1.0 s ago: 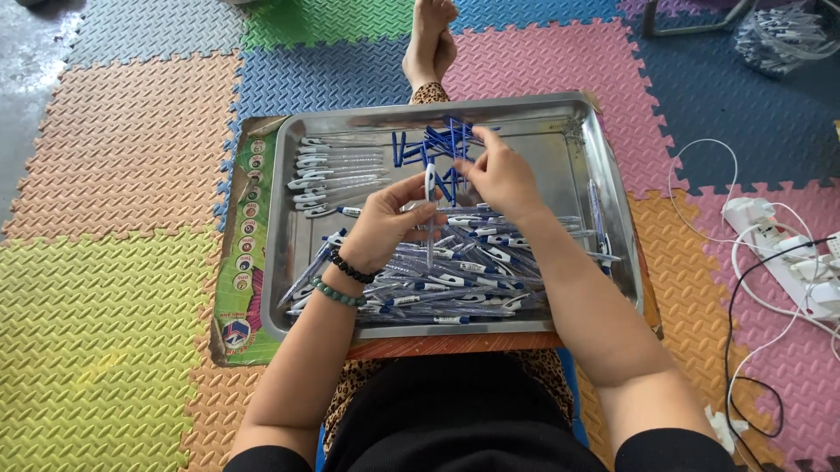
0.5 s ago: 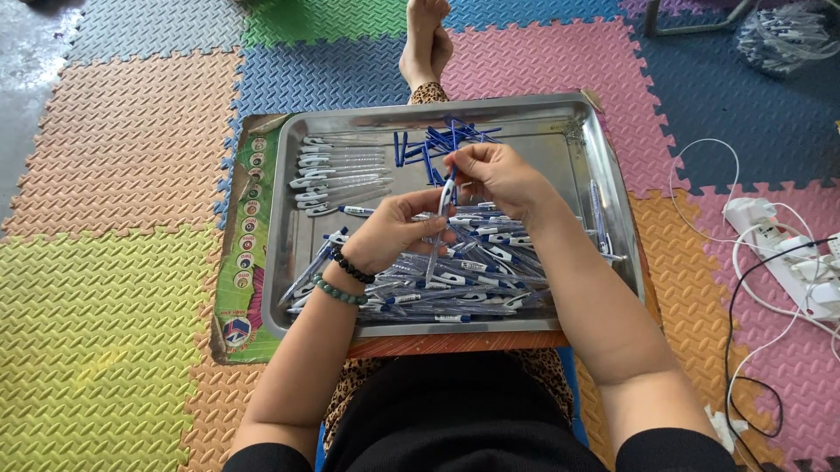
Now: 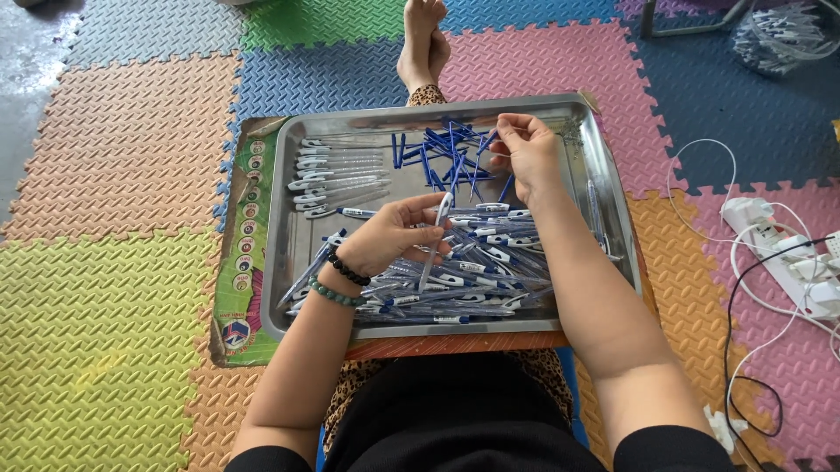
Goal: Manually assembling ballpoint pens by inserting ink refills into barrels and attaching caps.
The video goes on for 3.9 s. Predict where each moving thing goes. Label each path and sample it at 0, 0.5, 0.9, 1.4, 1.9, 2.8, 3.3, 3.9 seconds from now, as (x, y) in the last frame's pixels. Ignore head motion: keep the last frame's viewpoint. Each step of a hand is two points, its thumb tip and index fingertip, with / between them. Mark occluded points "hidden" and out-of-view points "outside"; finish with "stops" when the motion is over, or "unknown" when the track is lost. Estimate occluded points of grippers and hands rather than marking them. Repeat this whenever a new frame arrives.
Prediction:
clear pen barrel with white clip: (436, 239) (431, 230) (419, 233) (398, 202) hidden hidden hidden hidden
thin blue pen insert: (487, 142) (470, 157) (456, 170) (447, 181) hidden hidden hidden hidden
clear pen barrel with white clip: (365, 214) (365, 214) (365, 214) (369, 214) (372, 215) (384, 182) (383, 177) (421, 198)
left hand: (439, 232)/(445, 196) (434, 219)/(434, 176) (430, 208)/(438, 194) (406, 182)/(416, 183) (332, 179)/(321, 177) (343, 160)/(332, 145) (378, 171)/(368, 156) (416, 197)/(415, 167)
right hand: (501, 119)/(503, 118) (438, 164)/(439, 176) (466, 147)/(459, 160) (444, 163)/(441, 178) (430, 232)/(423, 228) (431, 188)/(436, 184) (441, 152)/(429, 170) (431, 169)/(435, 162)

